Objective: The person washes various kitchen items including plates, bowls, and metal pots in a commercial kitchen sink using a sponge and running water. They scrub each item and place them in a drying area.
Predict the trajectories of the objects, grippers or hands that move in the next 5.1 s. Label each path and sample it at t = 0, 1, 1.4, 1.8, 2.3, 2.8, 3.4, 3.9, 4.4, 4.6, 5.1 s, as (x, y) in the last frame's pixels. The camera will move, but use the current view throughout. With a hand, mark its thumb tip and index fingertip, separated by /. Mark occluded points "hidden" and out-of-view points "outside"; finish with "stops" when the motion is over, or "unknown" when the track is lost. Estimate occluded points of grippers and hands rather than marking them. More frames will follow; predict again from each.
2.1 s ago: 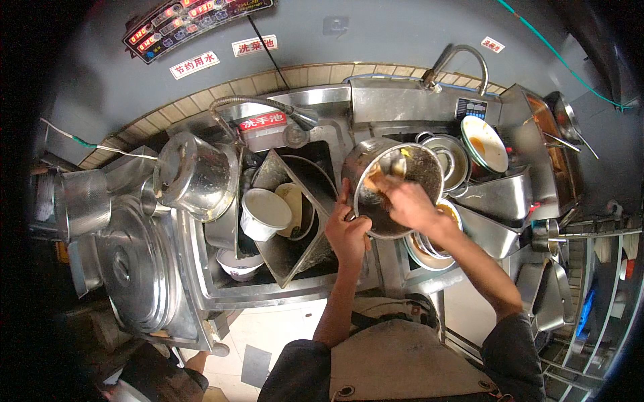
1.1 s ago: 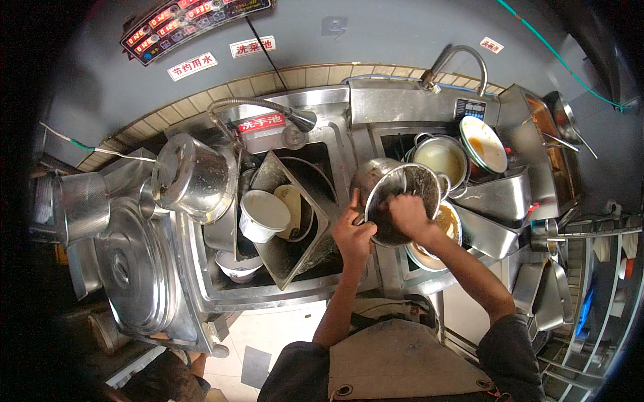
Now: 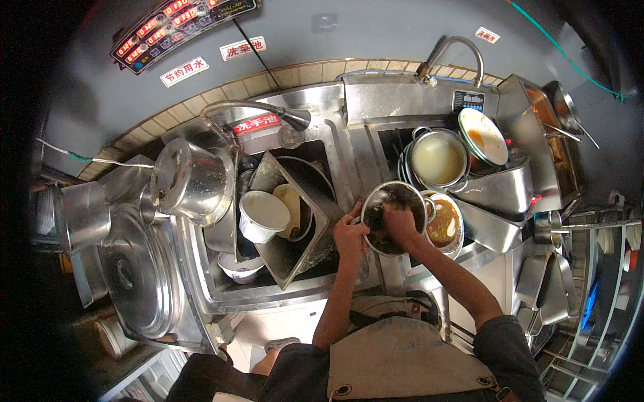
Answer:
small two-handled steel pot: (393, 217) (386, 217) (386, 223) (384, 224) (386, 226) (384, 225) (384, 226) (384, 232) (383, 234) (383, 236) (386, 229)
tan dishcloth: (390, 206) (370, 209) (369, 213) (363, 224) (375, 230) (376, 206) (371, 213) (380, 229) (389, 246) (382, 235) hidden
left hand: (364, 226)/(364, 220) (359, 226)/(353, 210) (355, 225)/(347, 223) (353, 227)/(347, 221) (355, 228)/(350, 218) (352, 231)/(349, 217) (354, 235)/(351, 221) (356, 238)/(353, 225) (360, 242)/(356, 232) (358, 240)/(353, 230) (365, 236)/(356, 226)
right hand: (387, 219)/(389, 207) (384, 209)/(385, 207) (384, 220)/(386, 218) (363, 236)/(364, 235) (378, 247)/(380, 246) (377, 212)/(378, 210) (381, 218)/(380, 214) (374, 250)/(374, 247) (396, 249)/(389, 246) (390, 238)/(384, 230) (372, 233)/(368, 224)

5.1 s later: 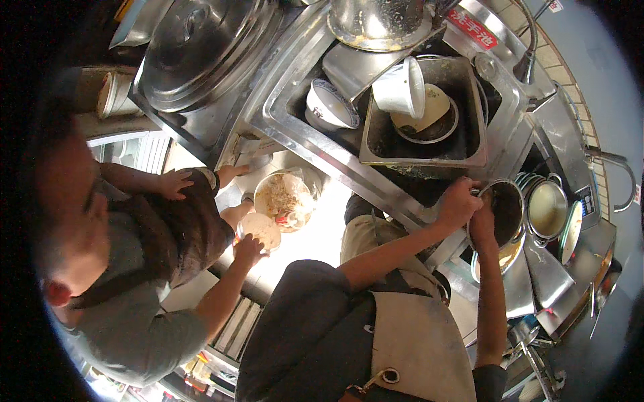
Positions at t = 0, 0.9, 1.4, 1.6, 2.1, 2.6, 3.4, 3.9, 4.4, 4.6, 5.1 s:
small two-handled steel pot: (496, 214) (486, 232) (485, 227) (484, 226) (480, 229) (479, 220) (448, 200) (445, 200) (451, 218) (456, 222) (456, 223)
tan dishcloth: hidden hidden (483, 200) (478, 209) (465, 229) (485, 204) (462, 193) (447, 186) (438, 207) (441, 201) (448, 215)
left hand: (478, 200)/(476, 185) (471, 215)/(472, 197) (460, 212)/(462, 196) (460, 210)/(462, 193) (456, 209)/(455, 196) (453, 206)/(450, 194) (419, 185)/(421, 177) (432, 180)/(429, 183) (436, 197)/(441, 189) stops
right hand: (472, 202)/(474, 191) (459, 229)/(458, 221) (465, 210)/(471, 197) (471, 214)/(478, 200) (450, 235)/(448, 222) (475, 216)/(477, 208) (442, 213)/(445, 208) (435, 204)/(439, 197) (424, 220)/(425, 213) (432, 212)/(436, 203) (444, 222)/(452, 212)

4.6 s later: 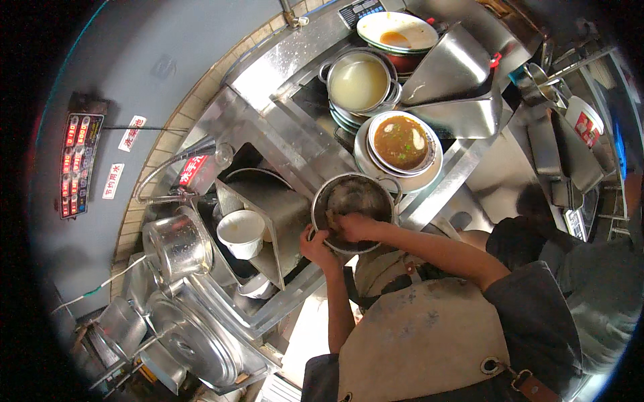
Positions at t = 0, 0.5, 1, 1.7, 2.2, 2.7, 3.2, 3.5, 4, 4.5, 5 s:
small two-handled steel pot: (353, 213) (354, 211) (351, 212) (351, 211) (351, 209) (350, 208) (350, 210) (353, 212) (334, 204) (252, 209) (228, 227)
tan dishcloth: (334, 221) (339, 228) (365, 205) (337, 210) (352, 210) (349, 219) (359, 189) (347, 222) (351, 200) (394, 168) (396, 172)
left hand: (323, 233)/(315, 224) (322, 232)/(317, 227) (323, 231)/(318, 225) (323, 224)/(315, 218) (323, 223)/(317, 217) (324, 222)/(318, 216) (327, 228)/(322, 223) (327, 223)/(320, 217) (339, 220)/(326, 214) (234, 252)/(218, 243) (212, 275)/(211, 277)
right hand: (340, 235)/(338, 225) (341, 236)/(339, 220) (360, 182)/(357, 183) (319, 188)/(322, 191) (341, 198)/(342, 196) (362, 228)/(351, 219) (364, 203)/(358, 194) (357, 232)/(358, 227) (362, 195)/(349, 191) (400, 129)/(381, 126) (397, 132)/(386, 140)

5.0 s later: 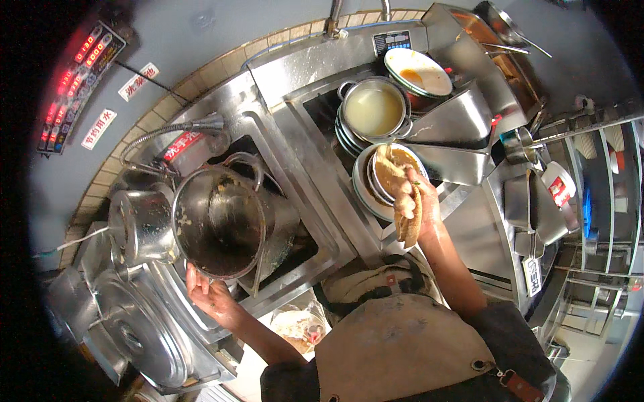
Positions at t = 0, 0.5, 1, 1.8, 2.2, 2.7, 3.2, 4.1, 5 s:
small two-handled steel pot: (221, 220) (212, 225) (215, 229) (211, 196) stops
tan dishcloth: (406, 201) (413, 201) (440, 201) (431, 199) hidden hidden hidden hidden (427, 137)
white bowl with blue pattern: (394, 172) (394, 172) (394, 172) (394, 172) (394, 172) hidden hidden (400, 172) (440, 176)
left hand: (188, 269)/(188, 271) (189, 278)/(191, 265) (201, 269)/(202, 265) (225, 260)/(221, 257) (253, 280)/(249, 281) (325, 306)/(319, 306) (367, 301)/(362, 301) (363, 292)/(360, 289) (358, 307)/(355, 302)
right hand: (415, 166)/(402, 170) (428, 167)/(428, 175) (438, 173)/(436, 178) (418, 180)/(418, 174) (344, 176)/(342, 168) (307, 194)/(303, 187) (323, 178)/(322, 172) (366, 152)/(368, 148) (431, 137)/(432, 134)

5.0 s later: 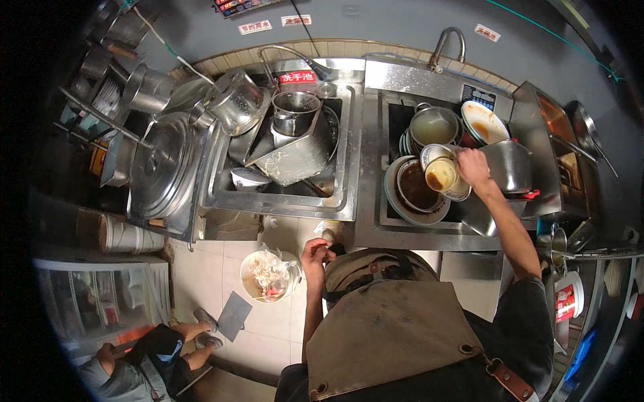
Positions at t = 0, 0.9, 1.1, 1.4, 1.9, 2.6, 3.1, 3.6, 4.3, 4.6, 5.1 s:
tan dishcloth: (458, 158) (475, 127) (470, 123) (442, 121) (384, 96) (345, 154) (350, 135) (332, 133) (331, 132) (329, 129) (322, 165)
white bowl with blue pattern: (445, 172) (445, 131) (425, 131) (373, 130) (344, 143) (312, 137) (301, 136) (295, 137) (296, 134) (291, 130) (303, 131)
left hand: (323, 247)/(324, 241) (322, 217)/(325, 212) (337, 185)/(335, 164) (366, 149)/(367, 117) (328, 166)/(341, 155) (316, 170)/(319, 153) (316, 171)/(311, 151) (313, 173)/(309, 150) (313, 174)/(309, 148) (306, 163)/(307, 148) (309, 167)/(309, 154)
right hand: (461, 159)/(463, 159) (473, 133)/(475, 124) (466, 132)/(469, 125) (434, 132)/(440, 127) (373, 103)/(387, 102) (347, 170)/(343, 150) (346, 133)/(343, 124) (324, 118)/(330, 126) (323, 140)/(328, 136) (323, 129)/(326, 127) (325, 189)/(326, 177)

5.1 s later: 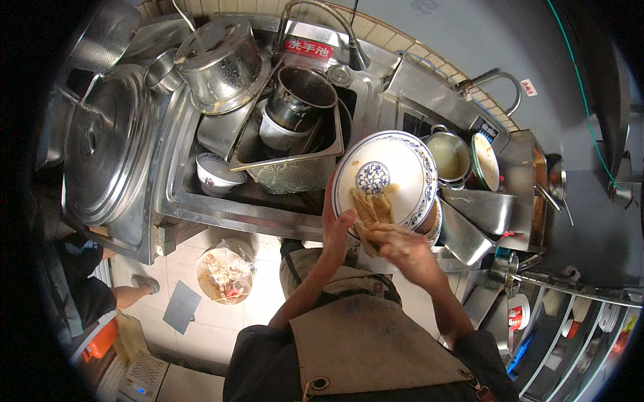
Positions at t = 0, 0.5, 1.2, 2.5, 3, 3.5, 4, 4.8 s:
tan dishcloth: (373, 215) (374, 211) (427, 170) (367, 200) (399, 174) (373, 212) (357, 221) (366, 218)
white bowl with blue pattern: (384, 185) (385, 191) (400, 204) (389, 199) (392, 192) (393, 197) (354, 184) (350, 172)
left hand: (352, 211)/(339, 181) (348, 212)/(344, 192) (358, 213)/(356, 178) (355, 221)/(345, 186) (361, 221)/(348, 178) (359, 221)/(350, 184) (325, 215)/(319, 203) (312, 200)/(314, 192)
right hand: (379, 250)/(378, 232) (362, 256)/(362, 229) (447, 193)/(430, 182) (386, 226)/(379, 217) (397, 220)/(390, 206) (390, 228)/(385, 204) (360, 234)/(359, 215) (357, 238)/(359, 222)

